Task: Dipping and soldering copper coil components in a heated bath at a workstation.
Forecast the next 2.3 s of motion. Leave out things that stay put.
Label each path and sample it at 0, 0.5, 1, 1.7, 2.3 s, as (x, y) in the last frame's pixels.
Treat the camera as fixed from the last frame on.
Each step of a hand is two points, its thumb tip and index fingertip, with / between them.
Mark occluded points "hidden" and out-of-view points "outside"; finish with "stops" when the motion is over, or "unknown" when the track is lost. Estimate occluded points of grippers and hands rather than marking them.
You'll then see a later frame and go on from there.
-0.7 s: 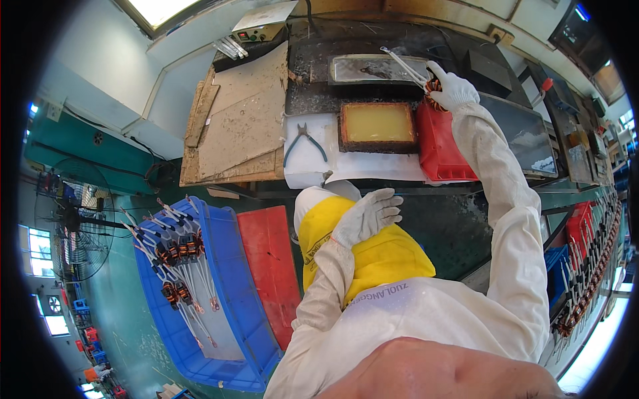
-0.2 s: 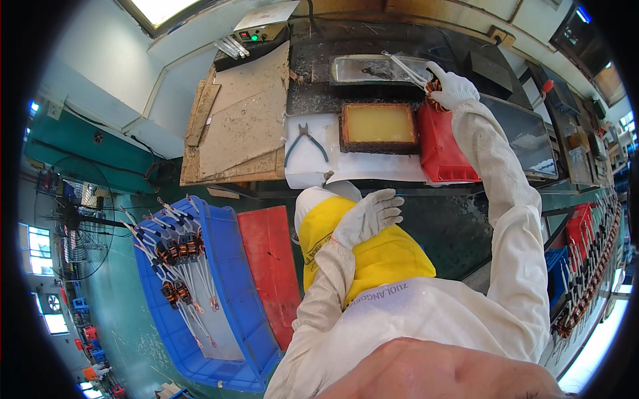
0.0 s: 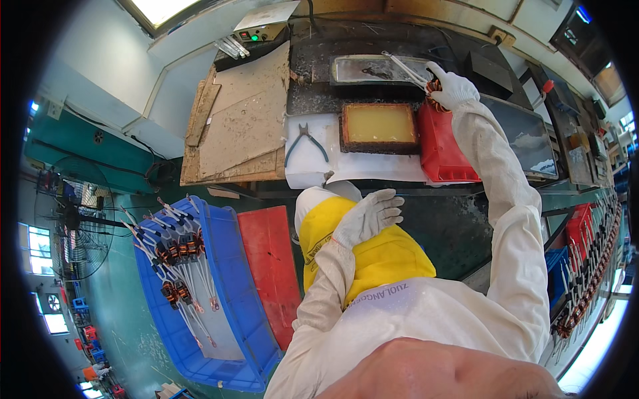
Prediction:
copper coil with white leads: (435, 93) (436, 93) (436, 94) (445, 91) (413, 77)
right hand: (432, 91)/(430, 64) (432, 92)/(430, 64) (433, 93)/(433, 64) (437, 88)/(440, 65) (423, 68)/(426, 58)

